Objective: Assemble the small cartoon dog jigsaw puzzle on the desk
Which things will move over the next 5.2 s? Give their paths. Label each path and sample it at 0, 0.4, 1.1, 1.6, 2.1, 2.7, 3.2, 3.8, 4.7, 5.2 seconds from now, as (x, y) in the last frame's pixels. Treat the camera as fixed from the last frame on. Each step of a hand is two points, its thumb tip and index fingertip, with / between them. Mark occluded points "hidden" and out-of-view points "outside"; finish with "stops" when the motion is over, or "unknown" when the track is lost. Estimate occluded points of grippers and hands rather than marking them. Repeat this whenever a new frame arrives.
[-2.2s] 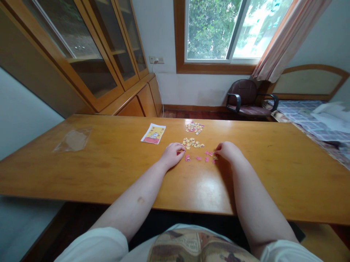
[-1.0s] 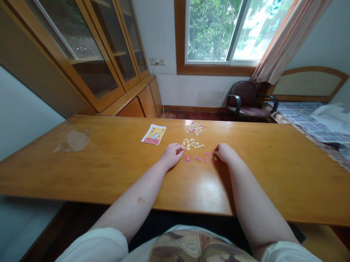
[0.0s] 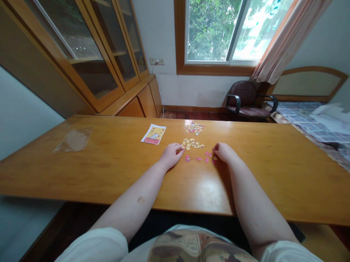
pink puzzle piece: (213, 151) (197, 147) (190, 153) (189, 153) (188, 153) (188, 155) (188, 155) (185, 155) stops
left hand: (183, 151)/(184, 152) (186, 154)/(189, 150) (189, 155)/(189, 153) (188, 153)/(187, 151) (189, 158)/(187, 152) (189, 159)/(187, 155) (189, 158)/(186, 156) (187, 159)/(184, 156) (180, 153)/(180, 152) (179, 153)/(180, 153)
right hand: (215, 152)/(214, 151) (196, 152)/(197, 148) (190, 153)/(194, 153) (191, 153)/(191, 153) (191, 154)/(191, 154) (191, 155)/(190, 155) (192, 155)/(189, 156) (201, 149)/(198, 148) (211, 154)/(211, 155) (207, 150)/(206, 153)

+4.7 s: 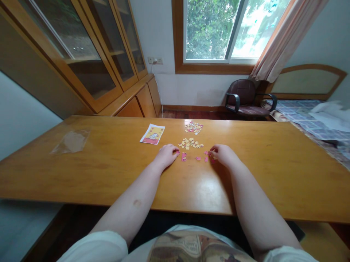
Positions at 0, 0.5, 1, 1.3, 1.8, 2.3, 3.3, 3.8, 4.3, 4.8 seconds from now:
pink puzzle piece: hidden hidden (199, 153) (196, 154) (192, 152) (197, 151) (199, 155) stops
left hand: (179, 153)/(179, 152) (178, 153)/(179, 153) (178, 153)/(179, 153) (178, 152)/(178, 152) (191, 153)/(189, 152) (195, 163)/(194, 159) (200, 172)/(200, 160) stops
right hand: (211, 154)/(210, 154) (206, 149)/(205, 153) (201, 153)/(200, 156) (197, 155)/(196, 158) (193, 153)/(193, 154) (200, 149)/(200, 152) (200, 153)/(201, 155) (200, 153)/(200, 154) (206, 149)/(206, 150) (214, 152)/(212, 152)

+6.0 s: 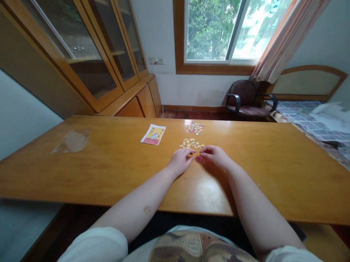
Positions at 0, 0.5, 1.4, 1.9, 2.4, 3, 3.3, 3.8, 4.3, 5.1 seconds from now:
left hand: (193, 158)/(196, 154) (197, 161)/(197, 158) (194, 156)/(192, 155) (197, 166)/(198, 160) (197, 167)/(199, 161) (198, 167)/(200, 162) (198, 167)/(199, 162) (197, 167)/(199, 161) (198, 167)/(200, 162) (194, 160)/(196, 158)
right hand: (200, 155)/(201, 154) (197, 157)/(201, 154) (196, 156)/(197, 156) (201, 156)/(201, 157) (202, 157)/(200, 157) (204, 158)/(198, 158) (203, 158)/(198, 159) (204, 158)/(199, 159) (215, 151)/(213, 151) (206, 156)/(208, 156)

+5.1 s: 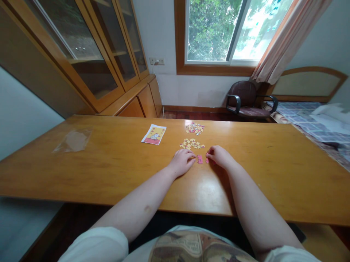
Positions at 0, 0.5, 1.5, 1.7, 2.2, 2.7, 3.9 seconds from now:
pink puzzle piece: (207, 154) (201, 150) (192, 155) (193, 156) (191, 159) stops
left hand: (194, 160)/(196, 159) (191, 154)/(193, 152) (191, 154)/(190, 157) (191, 155)/(190, 158) (186, 154)/(187, 154) (186, 158)/(185, 158) (186, 157)/(186, 158)
right hand: (206, 156)/(208, 156) (200, 151)/(201, 150) (195, 158)/(193, 158) (195, 158)/(193, 159) (195, 160)/(191, 161) stops

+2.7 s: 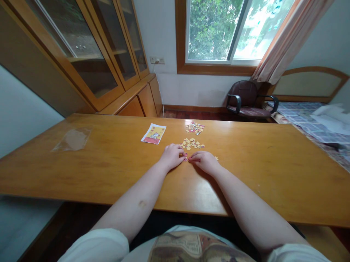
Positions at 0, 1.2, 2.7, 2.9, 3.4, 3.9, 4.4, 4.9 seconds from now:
pink puzzle piece: hidden hidden (207, 149) (200, 152) (195, 156) (192, 154) stops
yellow and pink puzzle piece: (217, 158) (217, 158) (217, 158) (217, 158) (217, 158) (217, 158) (214, 153) (207, 150)
left hand: (186, 157)/(185, 158) (186, 157)/(185, 158) (189, 158)/(191, 152) (192, 159)/(194, 153) (193, 159)/(194, 155) (190, 156)/(190, 153) stops
right hand: (191, 161)/(188, 162) (193, 159)/(189, 160) (208, 149)/(210, 151) (202, 152)/(203, 153) (195, 156)/(197, 157) (220, 159)/(222, 159) (213, 153)/(216, 154) (209, 152)/(206, 153)

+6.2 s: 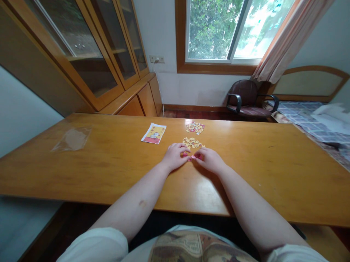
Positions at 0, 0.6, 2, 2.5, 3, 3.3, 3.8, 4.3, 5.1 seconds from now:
pink puzzle piece: hidden hidden (213, 161) (202, 161) (196, 160) stops
left hand: (191, 157)/(190, 153) (190, 160)/(190, 160) stops
right hand: (194, 158)/(195, 158) (194, 160)/(195, 161) (216, 166)/(214, 165) (205, 167)/(204, 167) (199, 161)/(197, 162) (197, 161)/(195, 162) (198, 162)/(197, 161) (196, 163)/(197, 163) (202, 158)/(200, 158)

